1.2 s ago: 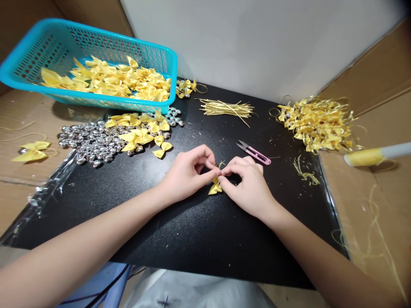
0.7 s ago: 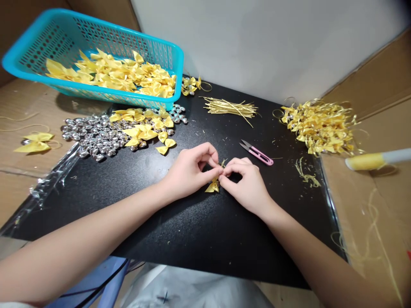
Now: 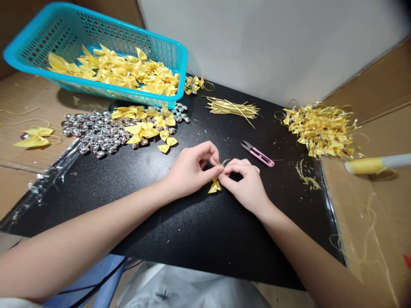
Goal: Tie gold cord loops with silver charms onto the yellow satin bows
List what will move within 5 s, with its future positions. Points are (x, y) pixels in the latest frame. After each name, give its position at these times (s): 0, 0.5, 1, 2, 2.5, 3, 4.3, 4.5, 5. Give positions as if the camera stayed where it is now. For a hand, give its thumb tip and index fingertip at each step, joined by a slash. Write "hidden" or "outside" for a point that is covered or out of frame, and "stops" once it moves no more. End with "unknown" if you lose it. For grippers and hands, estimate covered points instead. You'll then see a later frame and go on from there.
yellow satin bow with gold cord loop and silver charm: (215, 185) (213, 185) (211, 178) (212, 177) (211, 177) (212, 174) (209, 173) (210, 173) (210, 177)
pink thread snips: (259, 154) (259, 154) (258, 154) (246, 170) (232, 174) (228, 171) (224, 173) (224, 173) (238, 172)
left hand: (221, 169)/(215, 164) (217, 168)/(204, 163) (223, 165)/(209, 156) (222, 161)/(209, 158) (220, 162)/(209, 158) (223, 162)/(210, 156) (216, 159)/(199, 152) stops
right hand: (219, 174)/(221, 182) (218, 179)/(220, 186) (247, 159)/(248, 154) (238, 169)/(238, 175) (227, 173)/(231, 178) (216, 172)/(217, 170) (215, 174)/(214, 177) (214, 175)/(214, 179) (233, 168)/(238, 176)

